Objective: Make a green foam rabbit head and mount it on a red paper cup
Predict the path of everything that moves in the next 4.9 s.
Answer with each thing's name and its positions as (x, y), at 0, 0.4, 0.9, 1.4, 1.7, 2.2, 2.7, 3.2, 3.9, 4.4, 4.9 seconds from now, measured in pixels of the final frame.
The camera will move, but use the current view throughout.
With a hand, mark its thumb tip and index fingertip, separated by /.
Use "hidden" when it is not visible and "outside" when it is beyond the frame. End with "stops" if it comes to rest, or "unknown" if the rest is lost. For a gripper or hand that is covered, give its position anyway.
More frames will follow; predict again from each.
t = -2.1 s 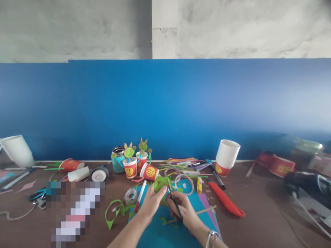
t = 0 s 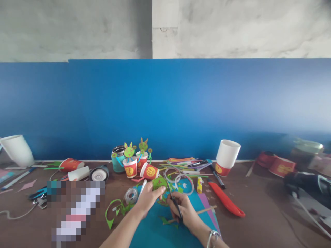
left hand: (166, 187)/(162, 195) (166, 188)/(161, 196) (166, 186)/(162, 195) (165, 186)/(161, 194) (165, 186)/(160, 192) (165, 186)/(159, 193) (165, 184)/(165, 185) (166, 186)/(166, 187) (166, 186)/(165, 187) stops

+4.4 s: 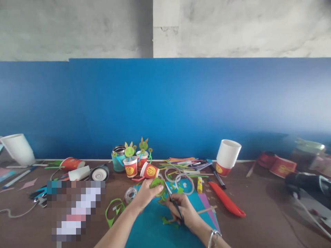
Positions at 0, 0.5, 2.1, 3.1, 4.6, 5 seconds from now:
green foam rabbit head: (157, 185) (155, 186) hidden (161, 182) stops
right hand: (165, 202)/(168, 209) (164, 205)/(168, 210) (164, 202)/(165, 206) (166, 198)/(167, 198) (166, 197)/(170, 202) (167, 197)/(171, 203)

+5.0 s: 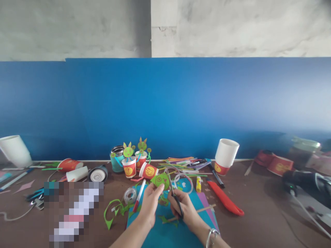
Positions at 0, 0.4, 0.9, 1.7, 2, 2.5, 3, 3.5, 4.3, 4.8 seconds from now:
right hand: (166, 197)/(170, 202) (165, 198)/(170, 202) (164, 197)/(167, 201) (164, 197)/(168, 201) (165, 198)/(169, 201) (164, 198)/(167, 201) (164, 199)/(169, 203) (164, 201)/(167, 204) (165, 204)/(167, 206) (164, 205)/(167, 207)

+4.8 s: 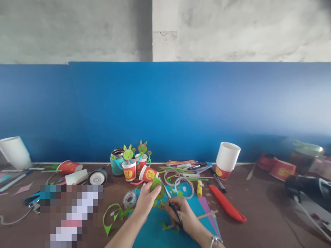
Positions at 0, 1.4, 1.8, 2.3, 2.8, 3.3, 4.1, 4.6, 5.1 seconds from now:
right hand: (165, 210)/(167, 213) (164, 205)/(167, 206) stops

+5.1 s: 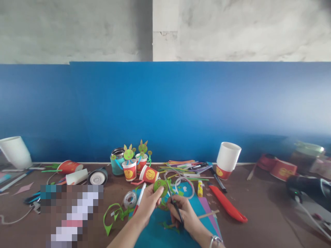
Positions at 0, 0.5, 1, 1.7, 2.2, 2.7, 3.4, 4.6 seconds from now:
green foam rabbit head: (160, 187) (160, 187) (160, 187) (160, 188) (160, 188) (159, 188) (162, 217) (162, 217)
black-handled scissors: (173, 202) (173, 202) (173, 202) (173, 202) (173, 203) (173, 202) (187, 192) (178, 204)
white marker with red cap: (140, 199) (140, 199) (140, 199) (140, 199) hidden hidden (145, 187) (142, 172)
left hand: (165, 186)/(162, 194) (164, 186)/(161, 194) (164, 186)/(161, 194) (164, 188)/(163, 192) (163, 188)/(162, 193) (162, 187)/(163, 192) (153, 205)/(159, 199) (146, 185)/(145, 172)
right hand: (165, 205)/(167, 208) (165, 205)/(168, 208) (165, 206)/(168, 209) (165, 205)/(168, 209) (166, 207)/(168, 210) (166, 204)/(168, 208) (180, 189)/(180, 192) (177, 216)/(177, 204)

